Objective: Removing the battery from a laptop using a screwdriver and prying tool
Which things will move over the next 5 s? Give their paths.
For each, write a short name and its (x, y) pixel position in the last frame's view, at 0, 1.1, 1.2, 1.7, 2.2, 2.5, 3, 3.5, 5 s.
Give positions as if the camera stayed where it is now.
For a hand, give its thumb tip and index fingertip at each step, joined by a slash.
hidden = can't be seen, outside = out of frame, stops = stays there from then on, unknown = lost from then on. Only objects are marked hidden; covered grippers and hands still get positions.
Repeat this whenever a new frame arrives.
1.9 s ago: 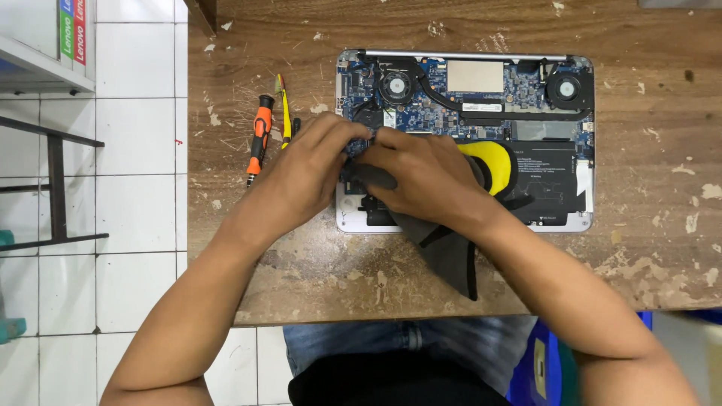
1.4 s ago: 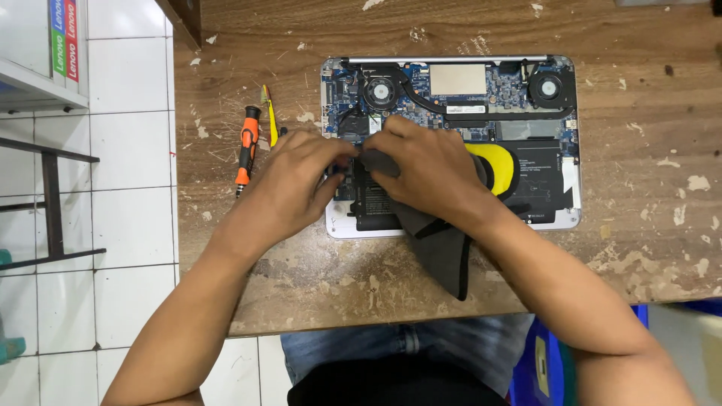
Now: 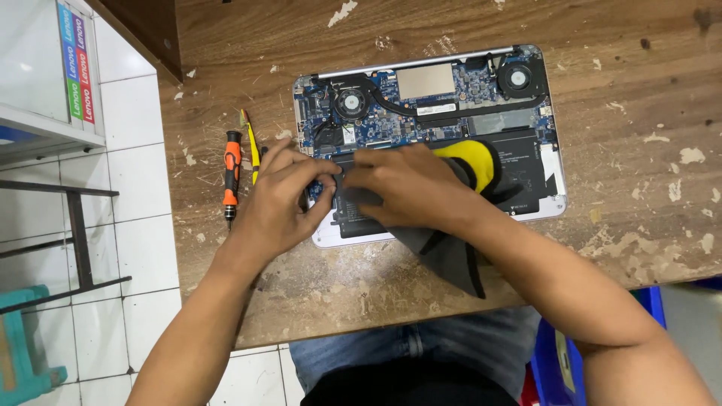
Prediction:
grey and yellow cleaning cloth: (442, 235) (470, 229) (468, 230) (451, 246) (471, 240) (450, 239) (451, 229) (441, 220) (432, 230)
left hand: (329, 190)/(339, 169) (343, 199)/(347, 184) (343, 200)/(348, 184) (342, 199)/(348, 183) (340, 199)/(345, 183) (341, 200)/(347, 185) (338, 202)/(349, 195) (333, 194)/(346, 193) (336, 193)/(346, 191)
right hand: (367, 208)/(351, 188) (399, 221)/(379, 212) (396, 228)/(378, 216) (375, 245)/(360, 236) (399, 236)/(384, 231) (379, 222)/(360, 207) (379, 205)/(365, 184) (381, 174)/(372, 153) (369, 194)/(359, 170)

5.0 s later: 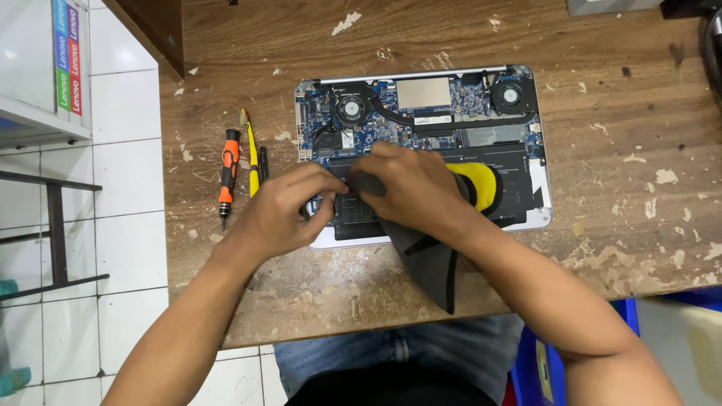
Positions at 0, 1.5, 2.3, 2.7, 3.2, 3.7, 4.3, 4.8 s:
grey and yellow cleaning cloth: (426, 237) (438, 222) (442, 235) (440, 235) (457, 223) (451, 223) (443, 240) (438, 239)
left hand: (336, 196)/(346, 195) (333, 197)/(344, 199) (331, 201)/(339, 203) (347, 195)/(353, 201) (375, 156)/(381, 161) (367, 161)/(374, 167) (359, 155)/(369, 159) (359, 156)/(367, 161)
right hand: (367, 199)/(358, 176) (379, 180)/(373, 162) (374, 208)/(363, 193) (371, 210)/(367, 193) (391, 194)/(385, 172) (391, 189)/(388, 165) (375, 214)/(367, 189) (370, 213)/(370, 188)

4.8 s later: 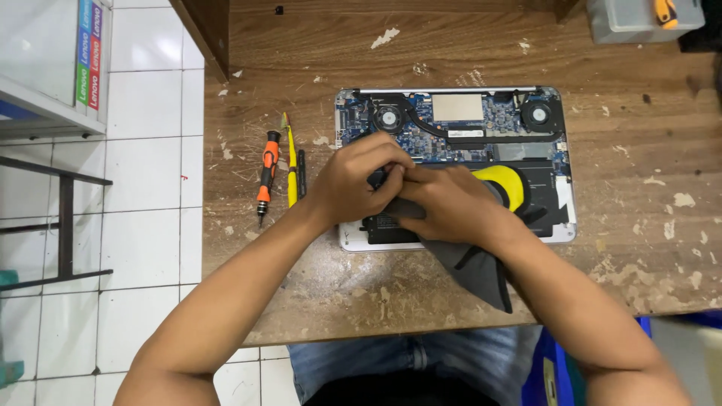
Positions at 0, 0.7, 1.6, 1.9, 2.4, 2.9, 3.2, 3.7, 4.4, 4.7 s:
left hand: (405, 162)/(412, 167) (405, 165)/(413, 169) (406, 165)/(414, 170) (405, 165)/(415, 170) (405, 167)/(416, 169) (405, 167)/(416, 169) (405, 162)/(418, 165) (407, 159)/(417, 148) (411, 160)/(421, 140) (410, 163)/(422, 144)
right hand: (401, 219)/(401, 194) (417, 192)/(421, 170) (413, 202)/(417, 180) (412, 209)/(414, 185) (415, 208)/(412, 186) (412, 216)/(402, 194) (413, 211)/(407, 188) (407, 188)/(413, 165) (400, 201)/(399, 180) (400, 201)/(399, 183)

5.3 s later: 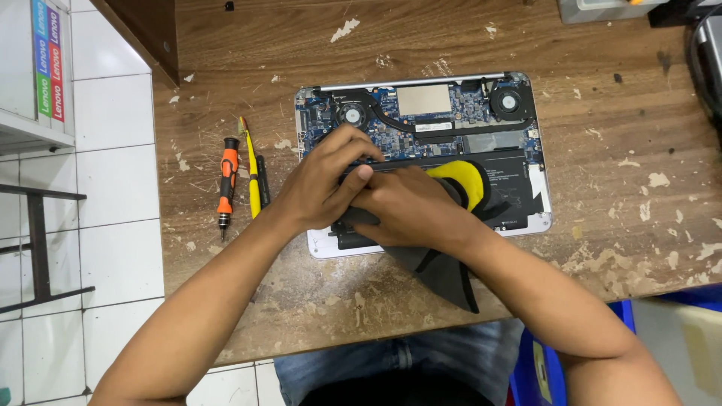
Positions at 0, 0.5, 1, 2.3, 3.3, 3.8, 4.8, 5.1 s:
grey and yellow cleaning cloth: (433, 250) (447, 254) (452, 262) (440, 240) (433, 253) (440, 241) (494, 217) (458, 228)
right hand: (357, 227)/(358, 210) (373, 247)/(357, 234) (377, 258)/(364, 248) (382, 194)/(375, 175) (366, 219)/(355, 200) (382, 202)/(375, 180) (435, 173)/(431, 161) (398, 187)/(392, 168)

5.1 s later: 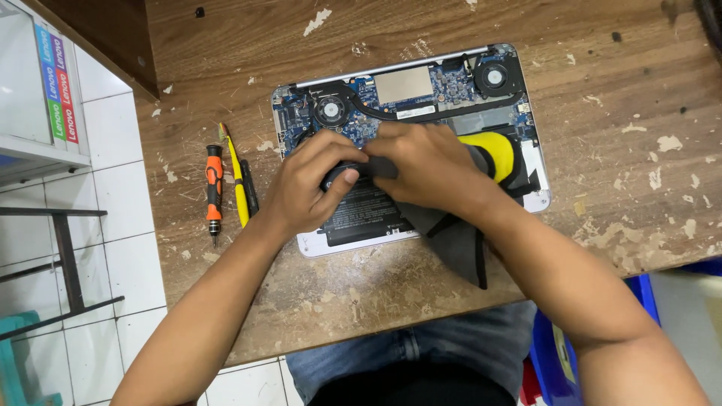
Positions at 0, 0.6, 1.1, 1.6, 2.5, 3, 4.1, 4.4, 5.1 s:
grey and yellow cleaning cloth: (448, 215) (436, 219) (418, 220) (438, 222) (436, 220) (433, 224) (429, 241) (440, 228) (445, 222)
left hand: (355, 170)/(365, 160) (349, 168)/(358, 135) (344, 166)/(358, 133) (347, 170)/(360, 139) (352, 172)/(363, 150) stops
right hand: (383, 179)/(375, 161) (372, 174)/(365, 156) (354, 177)/(346, 157) (367, 194)/(358, 173) (372, 188)/(366, 166) (372, 187)/(366, 167) (361, 202)/(356, 178) (380, 189)/(369, 162) (382, 185)/(369, 160)

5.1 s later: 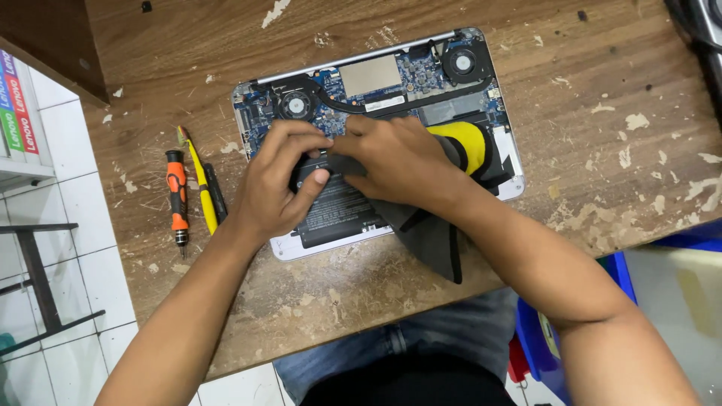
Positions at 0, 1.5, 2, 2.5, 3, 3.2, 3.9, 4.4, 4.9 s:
grey and yellow cleaning cloth: (421, 214) (439, 215) (423, 228) (420, 233) (434, 234) (421, 231) (406, 218) (425, 224) (413, 227)
right hand: (354, 180)/(339, 155) (366, 211)/(351, 196) (352, 228)/(334, 214) (351, 234)/(333, 227) (357, 238)/(335, 233) (353, 227)/(335, 212) (340, 193)/(328, 175) (344, 208)/(334, 191) (342, 210)/(329, 192)

